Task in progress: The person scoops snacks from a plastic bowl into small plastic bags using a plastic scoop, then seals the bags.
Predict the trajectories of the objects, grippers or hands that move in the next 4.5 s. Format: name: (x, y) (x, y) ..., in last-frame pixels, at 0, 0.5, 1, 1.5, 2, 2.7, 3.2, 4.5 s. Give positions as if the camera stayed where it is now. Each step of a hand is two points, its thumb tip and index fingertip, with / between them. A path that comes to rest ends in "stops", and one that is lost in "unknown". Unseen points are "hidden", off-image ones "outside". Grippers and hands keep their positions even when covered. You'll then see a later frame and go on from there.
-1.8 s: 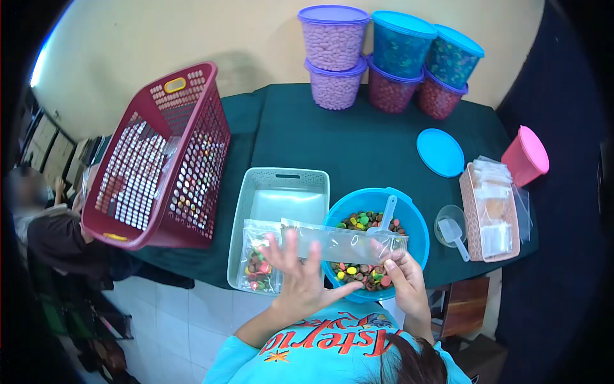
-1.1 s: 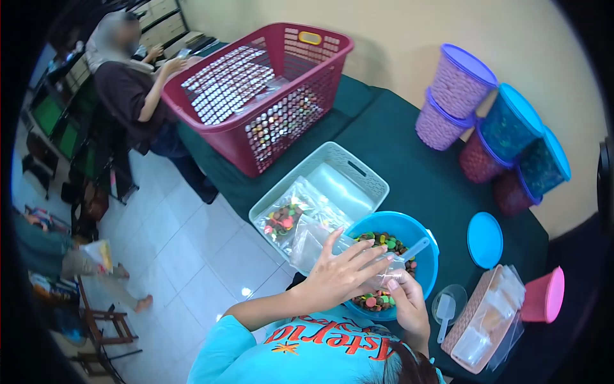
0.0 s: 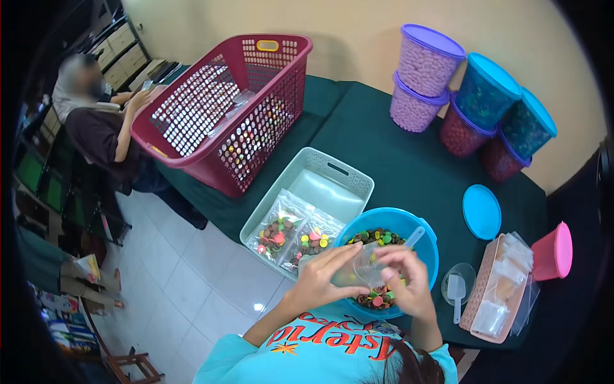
clear plastic zip bag: (351, 269) (320, 265) (310, 286) (328, 295) (327, 288) (332, 257) (350, 263) (327, 288)
large translucent plastic scoop: (401, 250) (389, 262) (381, 233) (377, 236) (372, 264) (386, 275) (412, 270) (372, 265)
left hand: (365, 293)/(361, 247) (323, 289)/(327, 238) (313, 309)/(307, 255) (332, 321)/(324, 265) (329, 314)/(326, 256) (330, 284)/(341, 233) (341, 287)/(366, 246) (337, 307)/(334, 258)
right hand: (382, 274)/(382, 263) (410, 258)/(408, 250) (392, 235)/(393, 232) (389, 236)/(390, 233) (382, 263)/(380, 260) (391, 268)/(392, 271) (429, 271)/(434, 275) (383, 269)/(378, 255)

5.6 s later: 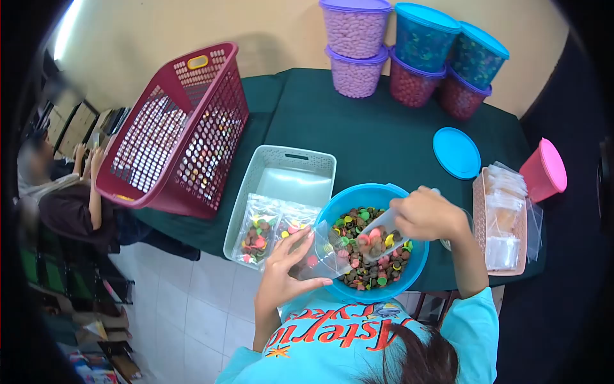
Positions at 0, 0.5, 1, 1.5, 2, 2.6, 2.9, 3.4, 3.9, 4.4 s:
clear plastic zip bag: (319, 259) (332, 245) (336, 247) (341, 238) (356, 255) (356, 272) (337, 273) (286, 280) (269, 286) (300, 319)
large translucent plastic scoop: (383, 231) (357, 230) (383, 229) (373, 237) stops
left hand: (329, 284)/(315, 237) (339, 272)/(343, 226) (338, 275)/(338, 224) (361, 262)/(329, 208) (335, 242)/(335, 225) (335, 238)/(329, 249) (330, 244)/(330, 238) (292, 257)/(293, 256) (265, 256)/(270, 253) (282, 293)/(295, 288)
right hand: (402, 223)/(405, 219) (372, 236)/(379, 228) (401, 229)/(409, 221) (369, 254)/(359, 240) (392, 231)/(379, 235) (378, 240)/(371, 241) (362, 250)/(361, 248) (299, 259)/(300, 256) (280, 262)/(276, 256) (319, 304)/(310, 296)

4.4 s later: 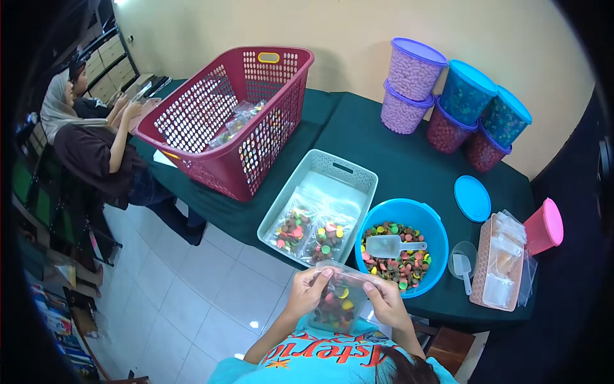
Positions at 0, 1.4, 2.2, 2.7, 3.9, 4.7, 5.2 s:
clear plastic zip bag: (340, 300) (298, 259) (300, 210) (311, 223) (319, 226) (327, 241) (327, 241)
left hand: (329, 272)/(338, 272) (300, 236)/(300, 232) (293, 194)/(298, 195) (303, 203)/(308, 191) (304, 233)/(312, 209) (381, 370)/(378, 365) (460, 334)/(458, 332)
right hand: (364, 285)/(355, 278) (307, 237)/(309, 235) (303, 228)/(323, 220) (324, 238)/(335, 233) (305, 260)/(321, 241) (375, 372)/(378, 368) (455, 340)/(457, 336)

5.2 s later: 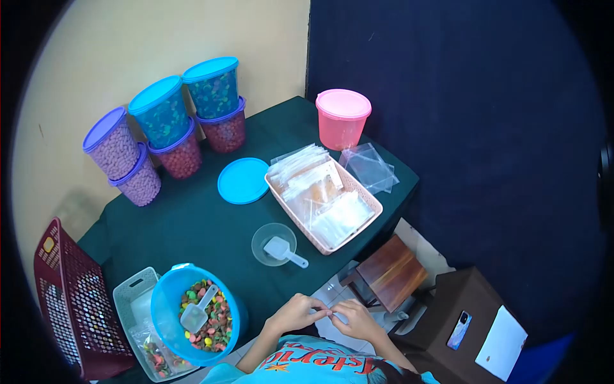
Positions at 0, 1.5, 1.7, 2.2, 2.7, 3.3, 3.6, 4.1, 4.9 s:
clear plastic zip bag: hidden (327, 214) (328, 217) (349, 217) (266, 373) (238, 380) (199, 382) (149, 376) (130, 366)
left hand: (328, 315)/(327, 312) (359, 241)/(342, 235) (358, 243)/(340, 238) (314, 277)/(288, 274) outside/(246, 363) outside/(223, 369) outside/(191, 372) outside/(134, 360) (108, 360)/(123, 339)
right hand: (333, 319)/(332, 313) (343, 228)/(325, 209) (335, 213)/(328, 205) (332, 206)/(331, 210) (257, 360)/(250, 358) (231, 374)/(215, 360) (198, 378)/(183, 359) (156, 374)/(129, 347) unknown

